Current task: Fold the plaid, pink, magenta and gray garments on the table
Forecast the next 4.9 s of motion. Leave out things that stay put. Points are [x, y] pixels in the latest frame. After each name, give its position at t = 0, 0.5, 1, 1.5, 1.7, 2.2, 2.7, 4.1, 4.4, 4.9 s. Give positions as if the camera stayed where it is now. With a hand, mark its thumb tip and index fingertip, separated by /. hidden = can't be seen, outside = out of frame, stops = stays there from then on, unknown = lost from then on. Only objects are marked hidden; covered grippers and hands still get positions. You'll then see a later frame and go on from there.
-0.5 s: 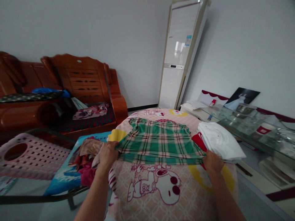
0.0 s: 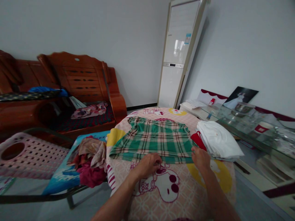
left hand: [158, 166]/[161, 164] [163, 164]/[164, 165] [164, 164]/[165, 166] [161, 165]/[163, 165] [162, 167]/[161, 167] [160, 156]/[160, 158] [162, 156]/[162, 159] [162, 165]/[164, 166] stops
right hand: [194, 153]/[192, 152] [172, 155]/[169, 154] [176, 159]/[172, 160] [176, 158]/[173, 160] [180, 156]/[176, 156] [170, 158]/[170, 160] [169, 158]/[169, 162] [173, 163]/[173, 168] [183, 147]/[182, 149] [174, 145]/[172, 144]

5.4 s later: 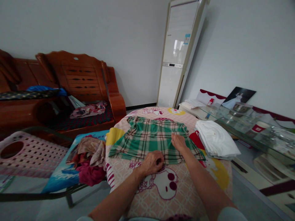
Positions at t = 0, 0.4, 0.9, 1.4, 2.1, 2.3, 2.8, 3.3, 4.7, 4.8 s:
left hand: [162, 163]/[163, 164] [161, 162]/[162, 163] [163, 160]/[165, 162] [163, 161]/[166, 162] [159, 156]/[159, 158] [142, 147]/[144, 147] [116, 155]/[121, 151] [126, 150]/[128, 151] [127, 149]/[127, 151] [126, 148]/[127, 151]
right hand: [173, 139]/[172, 138] [173, 139]/[172, 137] [202, 151]/[201, 152] [202, 154]/[203, 156] [172, 151]/[173, 154] [170, 154]/[171, 157] stops

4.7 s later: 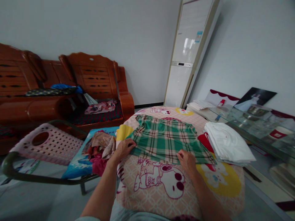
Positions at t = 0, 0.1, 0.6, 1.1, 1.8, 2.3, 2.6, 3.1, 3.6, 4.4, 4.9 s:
left hand: [135, 145]/[136, 147] [135, 144]/[135, 147] [131, 148]/[128, 152] [138, 149]/[141, 149] [123, 143]/[124, 140] [129, 139]/[128, 136] [154, 132]/[154, 130] [158, 130]/[157, 125] [169, 132]/[171, 129] [166, 125]/[167, 124] [165, 126]/[165, 126]
right hand: [178, 153]/[178, 157] [178, 153]/[178, 157] [177, 154]/[178, 157] [165, 160]/[165, 163] [168, 161]/[167, 164] [172, 156]/[172, 160] [171, 148]/[173, 151] stops

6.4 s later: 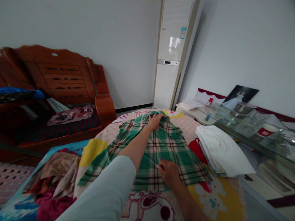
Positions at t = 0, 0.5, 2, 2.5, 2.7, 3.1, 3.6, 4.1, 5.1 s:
green plaid garment: [151, 153] [151, 154] [150, 150] [151, 157] [151, 160] [151, 159] [150, 161] [149, 161] [149, 158]
left hand: [157, 123]/[164, 115] [157, 130]/[159, 126] [141, 182]/[141, 185] [142, 207]/[141, 206] [125, 169]/[130, 167] [104, 161]/[108, 157] [92, 167]/[98, 161] [101, 166]/[105, 159] [164, 206]/[174, 196]
right hand: [158, 165]/[160, 169] [159, 165]/[160, 169] [176, 182]/[170, 183] [179, 199]/[175, 199] [168, 199]/[166, 198] [142, 209]/[142, 205] [144, 211]/[142, 213] [163, 184]/[160, 184] [210, 170]/[208, 170]

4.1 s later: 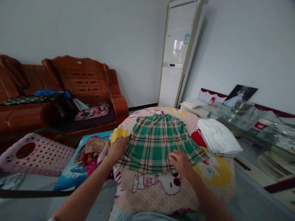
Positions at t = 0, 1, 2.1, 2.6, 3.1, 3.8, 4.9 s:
left hand: [126, 145]/[128, 141] [173, 171]/[180, 165] [150, 148]/[153, 142] [140, 124]/[138, 121] [159, 128]/[158, 124] [160, 131]/[159, 126] [160, 130]/[160, 126]
right hand: [171, 157]/[169, 158] [208, 151]/[207, 152] [158, 175]/[159, 174] [163, 145]/[162, 149] [171, 134]/[170, 136] [177, 126]/[176, 127] unknown

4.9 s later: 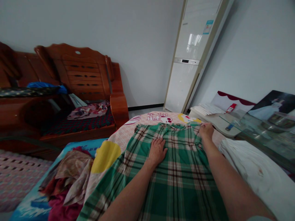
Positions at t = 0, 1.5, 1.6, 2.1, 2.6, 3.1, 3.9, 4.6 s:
left hand: [166, 149]/[166, 141] [166, 148]/[166, 141] [166, 149]/[166, 141] [147, 132]/[145, 127] [140, 129]/[139, 128] [149, 139]/[148, 142] [160, 143]/[162, 144] [154, 130]/[155, 131]

